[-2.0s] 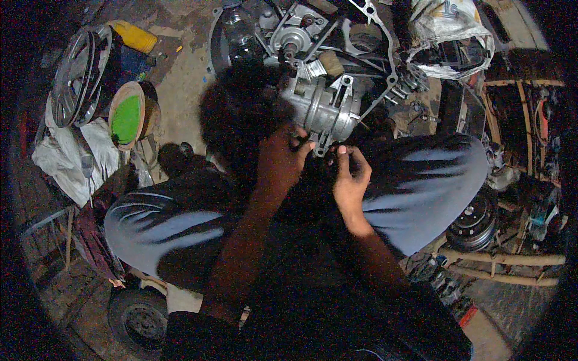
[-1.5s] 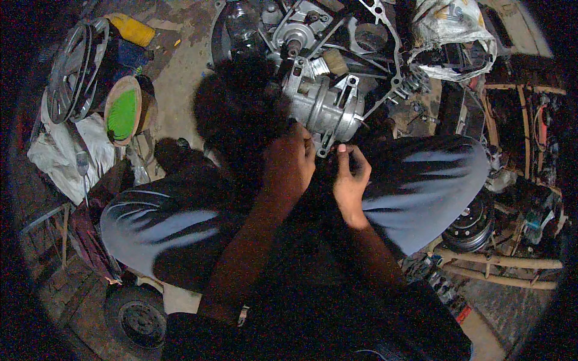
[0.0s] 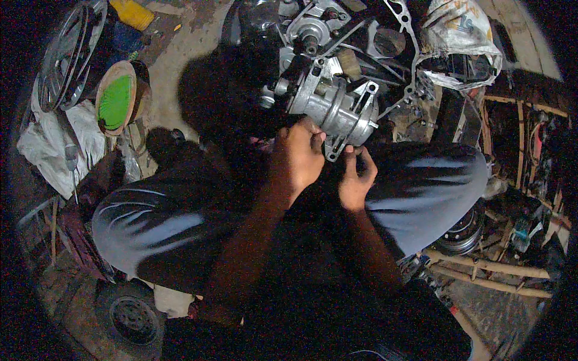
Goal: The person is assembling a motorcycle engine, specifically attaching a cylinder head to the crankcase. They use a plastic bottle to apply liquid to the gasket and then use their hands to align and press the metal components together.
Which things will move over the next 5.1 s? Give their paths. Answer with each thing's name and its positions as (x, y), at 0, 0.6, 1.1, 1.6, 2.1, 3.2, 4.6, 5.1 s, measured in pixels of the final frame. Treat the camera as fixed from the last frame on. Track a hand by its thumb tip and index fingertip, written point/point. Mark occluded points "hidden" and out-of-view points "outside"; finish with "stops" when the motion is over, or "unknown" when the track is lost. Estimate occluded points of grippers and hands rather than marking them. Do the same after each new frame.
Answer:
small silver bolt: hidden hidden hidden hidden hidden (314, 154) (311, 140) (311, 137)
left hand: (319, 139)/(314, 138) (311, 142)/(313, 140) (316, 140)/(311, 136) (318, 144)/(311, 144) (321, 140)/(313, 140) (308, 152)/(305, 149) (303, 134)/(316, 144) (310, 146)/(316, 149)
right hand: (348, 147)/(347, 152) (349, 148)/(349, 153) (346, 147)/(344, 155) (345, 146)/(344, 154) (343, 146)/(343, 152) (341, 147)/(339, 153) stops

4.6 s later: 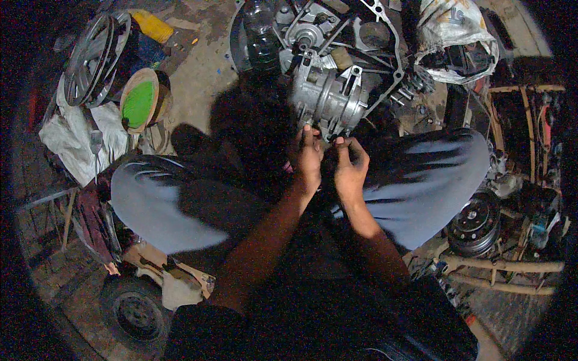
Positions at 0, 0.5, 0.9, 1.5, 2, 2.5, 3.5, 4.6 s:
left hand: (306, 126)/(318, 135) (313, 136)/(319, 141) (317, 130)/(315, 128) (314, 131)/(312, 130) (313, 134)/(311, 132) (313, 132)/(316, 138) (285, 117)/(289, 121) (281, 114)/(289, 125)
right hand: (337, 139)/(335, 146) (337, 140)/(337, 144) (337, 139)/(336, 143) (335, 140)/(338, 143) (337, 139)/(335, 145) (337, 139)/(336, 144) (313, 142)/(308, 148) (311, 140)/(306, 144)

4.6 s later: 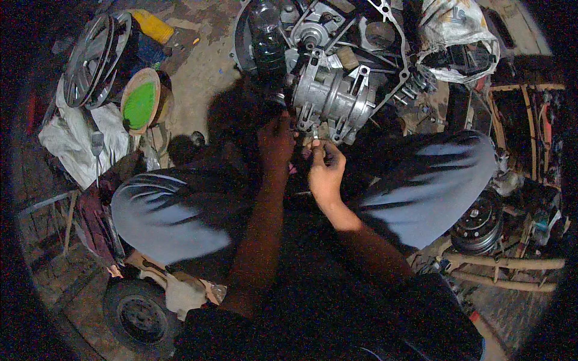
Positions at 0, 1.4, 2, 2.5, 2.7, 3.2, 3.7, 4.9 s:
small silver bolt: (315, 134) (302, 134) (310, 132) (311, 133) (313, 130) (313, 130) (315, 130) hidden
left hand: (286, 114)/(293, 125) (277, 110)/(294, 122) (276, 107)/(295, 123) (276, 109)/(294, 121) (275, 110)/(294, 121) (274, 110)/(293, 121) (276, 110)/(293, 121) (296, 113)/(298, 121)
right hand: (318, 139)/(312, 144) (308, 143)/(308, 144) (309, 142)/(309, 143) (315, 142)/(314, 142) (318, 142)/(315, 140) (318, 141)/(318, 138) (319, 136)/(318, 134) (341, 150)/(344, 148)

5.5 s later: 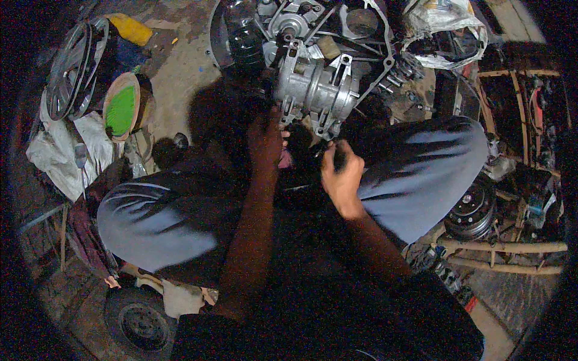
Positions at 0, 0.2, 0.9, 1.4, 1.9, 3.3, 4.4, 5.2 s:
left hand: (276, 109)/(279, 116) (275, 109)/(279, 116) (274, 111)/(276, 117) (275, 110)/(275, 115) (273, 110)/(274, 115) (275, 111)/(271, 114) (284, 107)/(275, 107) (307, 99)/(288, 79)
right hand: (333, 144)/(334, 146) (327, 143)/(329, 138) (336, 135)/(336, 138) (326, 140)/(327, 143) (325, 140)/(326, 140) (360, 108)/(364, 109) (412, 84)/(420, 50) (375, 91)/(370, 62)

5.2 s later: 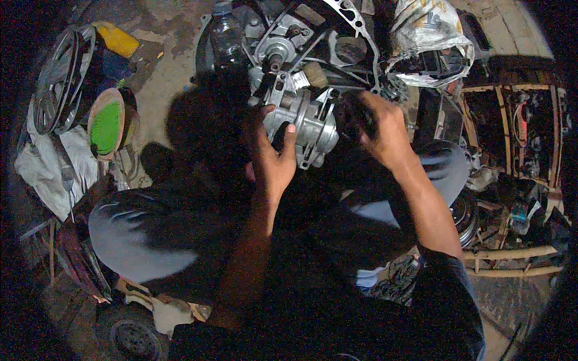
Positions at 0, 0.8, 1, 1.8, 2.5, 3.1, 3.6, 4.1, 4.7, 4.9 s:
small metal socket wrench: (354, 116) hidden hidden (334, 113) (333, 111) (335, 114) (344, 129) (335, 116) (335, 139) (331, 145)
left hand: (291, 129)/(273, 109) (292, 125)/(274, 106) (293, 126)/(275, 106) (291, 127)/(274, 105) (291, 127)/(274, 105) (289, 126)/(273, 105) (287, 125)/(273, 105) (285, 126)/(271, 105) (324, 146)/(324, 147) (318, 141)/(320, 142)
right hand: (360, 123)/(357, 95) (353, 122)/(341, 101) (347, 126)/(342, 98) (345, 136)/(340, 108) (343, 122)/(342, 106) (343, 123)/(338, 105) (342, 114)/(336, 99) (341, 123)/(333, 101) (344, 143)/(345, 137) (333, 152)/(333, 148)

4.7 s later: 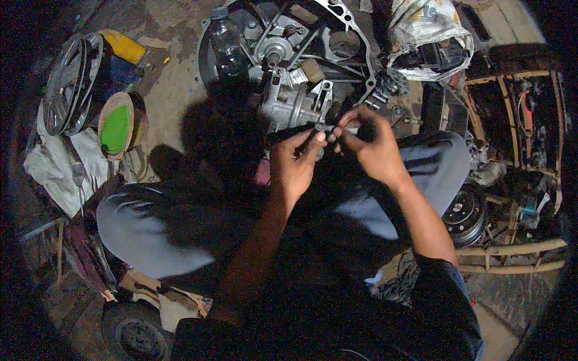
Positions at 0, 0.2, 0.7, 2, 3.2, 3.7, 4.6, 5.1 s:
small metal socket wrench: (332, 129) (328, 136) (333, 115) (317, 109) hidden hidden hidden (325, 138)
left hand: (322, 136)/(323, 139) (316, 132)/(319, 134) (292, 110)/(283, 99) (277, 106)/(299, 90) (282, 104)/(300, 89) (283, 107)/(297, 88) (279, 112)/(297, 87) (288, 118)/(304, 89)
right hand: (341, 133)/(342, 127) (331, 141)/(330, 138) (338, 130)/(344, 116) (307, 120)/(323, 109) (304, 109)/(300, 108) (286, 110)/(281, 104) (302, 130)/(294, 130) (330, 131)/(335, 125)

